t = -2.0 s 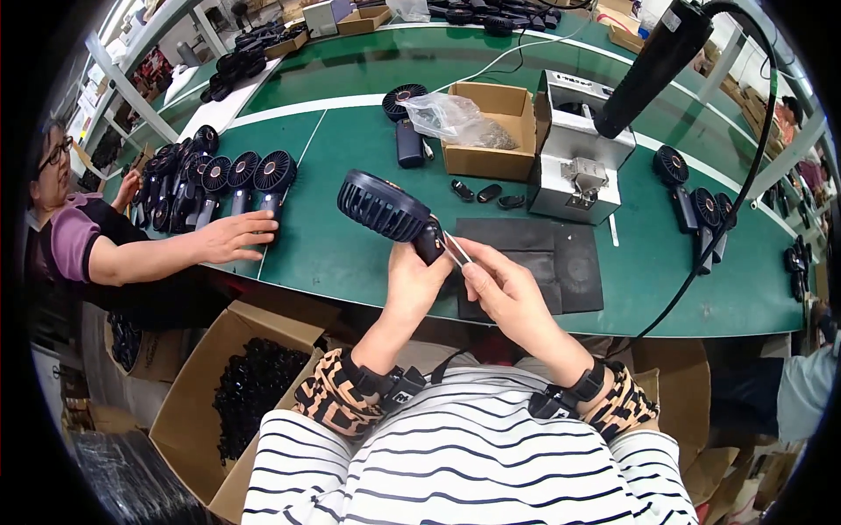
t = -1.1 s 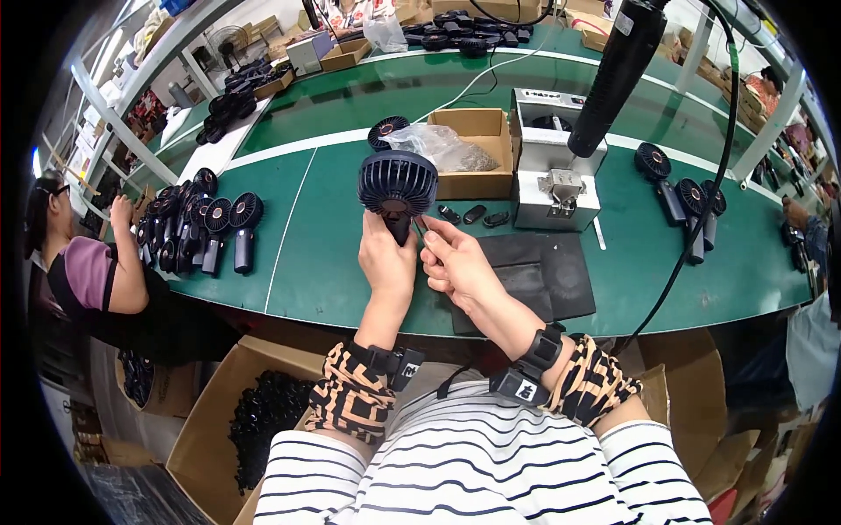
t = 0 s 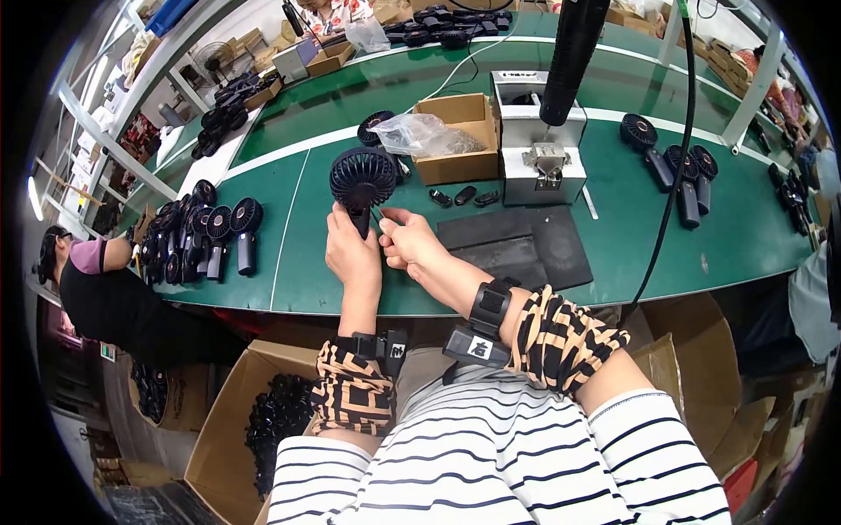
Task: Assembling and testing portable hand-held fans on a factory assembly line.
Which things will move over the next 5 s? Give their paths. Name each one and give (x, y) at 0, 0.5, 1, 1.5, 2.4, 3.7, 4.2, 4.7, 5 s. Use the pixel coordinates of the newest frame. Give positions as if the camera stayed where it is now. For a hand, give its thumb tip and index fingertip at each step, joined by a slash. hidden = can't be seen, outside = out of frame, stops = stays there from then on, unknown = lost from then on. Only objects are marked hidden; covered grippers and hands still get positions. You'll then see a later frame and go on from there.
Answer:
navy hand-held fan: (361, 197) (407, 193) (363, 200) (373, 207) (363, 204) (469, 234) (491, 246) (480, 237) (487, 243)
metal tweezers: (378, 217) (391, 217) (406, 217) (407, 224) (476, 190) (539, 255) (502, 264) (494, 250) (499, 259)
left hand: (367, 228)/(337, 202) (399, 226)/(373, 197) (404, 225)/(374, 203) (408, 226)/(378, 204) (393, 222)/(373, 205) (484, 263)/(490, 245) (502, 269)/(504, 262) (495, 256)/(494, 250) (497, 260)/(498, 255)
right hand: (378, 220)/(379, 212) (415, 165)/(403, 171) (411, 223)/(402, 214) (413, 234)/(403, 219) (472, 207)/(472, 201) (537, 272)/(540, 248) (513, 270)/(515, 266) (501, 259)/(507, 262) (509, 262)/(517, 262)

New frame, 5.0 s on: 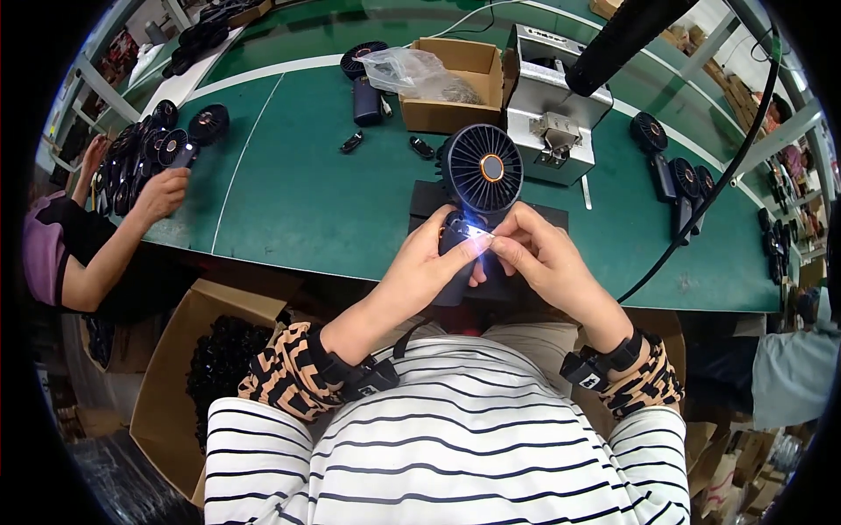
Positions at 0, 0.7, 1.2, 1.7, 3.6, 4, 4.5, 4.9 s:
navy hand-held fan: (472, 213) (461, 201) (469, 211) (471, 219) (481, 210) (458, 194) (460, 207) (459, 213)
metal tweezers: (482, 234) (481, 219) (496, 238) (496, 245) (493, 244) (490, 229) (472, 233) (469, 235)
left hand: (481, 235)/(480, 228) (479, 226)/(469, 207) (488, 247)/(483, 223) (493, 255)/(482, 227) (475, 251)/(459, 219) (466, 234)/(444, 196) (463, 248)/(453, 213) (470, 243)/(459, 225)
right hand: (494, 240)/(502, 241) (486, 231)/(491, 239) (503, 247)/(505, 245) (501, 254)/(514, 252) (497, 248)/(500, 254) (493, 245)/(495, 249) (472, 247)/(478, 245) (474, 244)/(482, 244)

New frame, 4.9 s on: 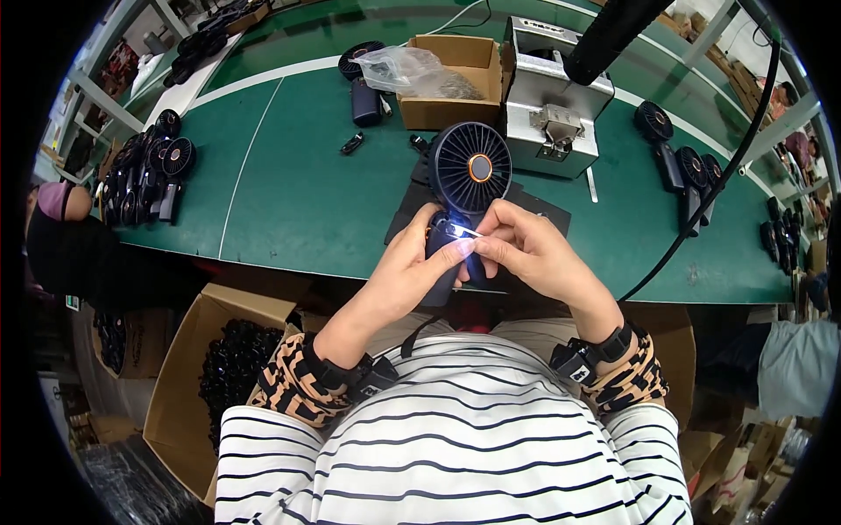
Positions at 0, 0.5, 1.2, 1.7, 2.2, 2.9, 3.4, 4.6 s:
navy hand-held fan: (460, 211) (444, 203) (512, 219) (489, 194) (498, 201) (552, 217) stops
metal tweezers: (469, 234) (464, 223) (592, 238) (609, 204) (625, 217) (625, 217) hidden hidden
black electric screwdriver: (618, 26) (618, 26) (618, 26) (618, 26) (618, 26) (657, 104) (627, 120) (675, 151)
left hand: (471, 241)/(461, 223) (459, 231)/(450, 212) (484, 234)/(495, 199) (480, 218)/(478, 191) (472, 231)/(469, 185) (524, 237)/(524, 192) (527, 239)/(528, 197) (533, 218)/(529, 207)
right hand: (476, 242)/(485, 241) (469, 237)/(478, 240) (592, 246)/(593, 246) (609, 234)/(614, 210) (723, 30)/(705, 3) (720, 87)/(656, 25) (698, 140)/(611, 49) (767, 207)/(658, 52)

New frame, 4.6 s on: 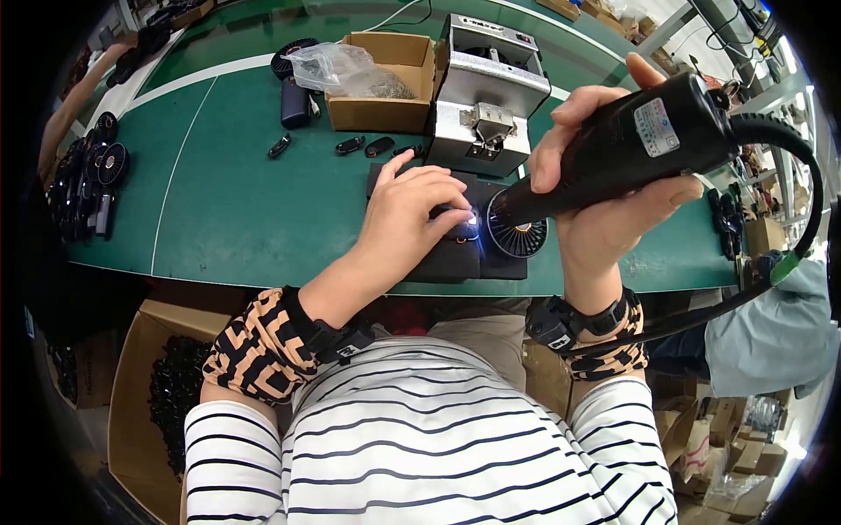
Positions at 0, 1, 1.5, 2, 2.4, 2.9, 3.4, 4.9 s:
black electric screwdriver: (615, 147) (589, 181) (586, 181) (598, 173) (588, 189) (594, 182) (611, 168) (591, 177)
right hand: (716, 200)/(603, 50) (671, 226)/(591, 93) (665, 233)/(578, 100) (685, 222)/(595, 80) (666, 241)/(584, 104) (674, 231)/(590, 96) (695, 225)/(602, 75) (671, 227)/(581, 92)

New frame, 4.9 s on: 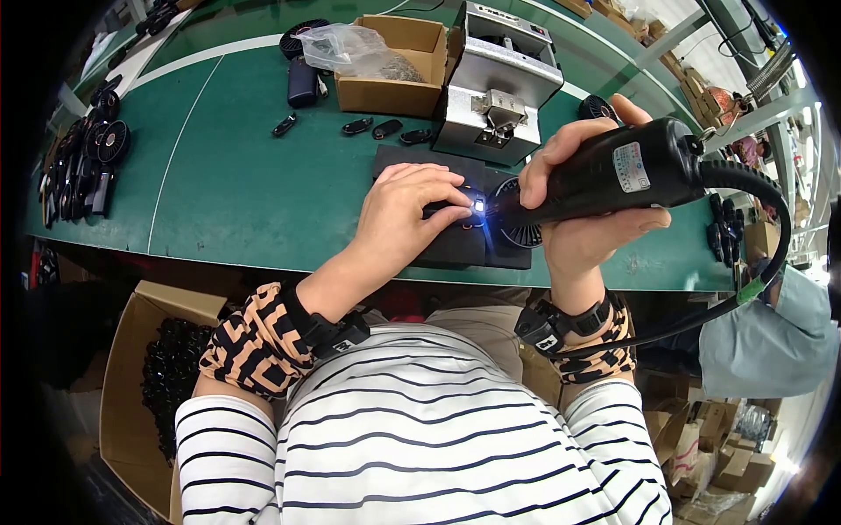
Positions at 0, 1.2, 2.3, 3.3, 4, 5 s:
navy hand-held fan: hidden (484, 208) (505, 207) (524, 207) (506, 223) (674, 241)
black electric screwdriver: (605, 173) (605, 169) (664, 149) (666, 106) outside outside
right hand: (686, 231)/(599, 87) (684, 227)/(593, 85) (767, 197)/(679, 53) (740, 113)/(685, 43) (516, 253)/(541, 194) (674, 269)/(670, 267)

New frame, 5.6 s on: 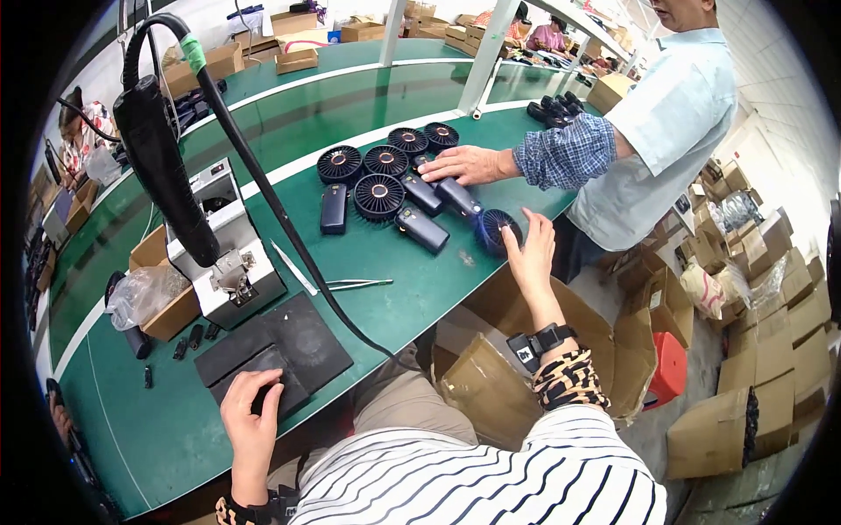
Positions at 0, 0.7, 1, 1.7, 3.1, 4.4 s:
left hand: (278, 389)/(275, 377) (279, 391)/(277, 380) (287, 463)/(293, 458) (277, 515)/(274, 506) outside (292, 380)/(281, 340)
right hand: (507, 230)/(523, 214) (491, 238)/(486, 220) (441, 270)/(438, 250) (447, 266)/(439, 259) (451, 247)/(448, 240) (317, 302)/(308, 249)

